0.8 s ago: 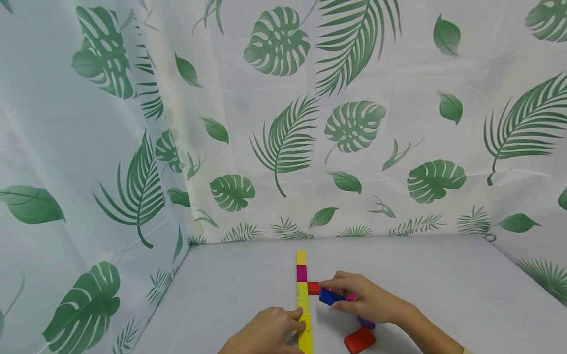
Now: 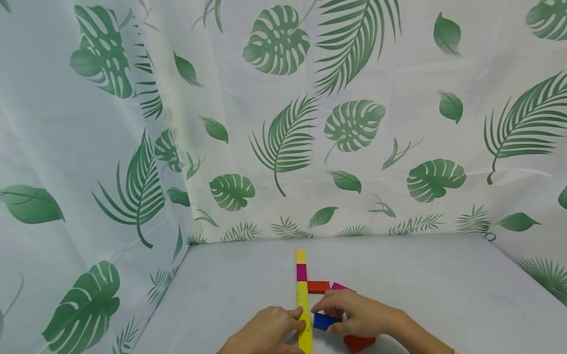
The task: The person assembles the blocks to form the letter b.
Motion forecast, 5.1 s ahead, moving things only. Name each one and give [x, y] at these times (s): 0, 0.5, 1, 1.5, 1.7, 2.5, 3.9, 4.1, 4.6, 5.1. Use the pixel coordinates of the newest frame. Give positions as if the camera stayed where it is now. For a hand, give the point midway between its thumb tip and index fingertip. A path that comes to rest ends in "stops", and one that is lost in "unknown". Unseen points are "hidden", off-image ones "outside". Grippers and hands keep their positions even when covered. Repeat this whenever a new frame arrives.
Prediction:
blue block: [327, 322] [326, 331] [327, 340] stops
right hand: [327, 321] [325, 330] [330, 337] [328, 338] [328, 339] [359, 335] [351, 330] [346, 312] [369, 311] [373, 311]

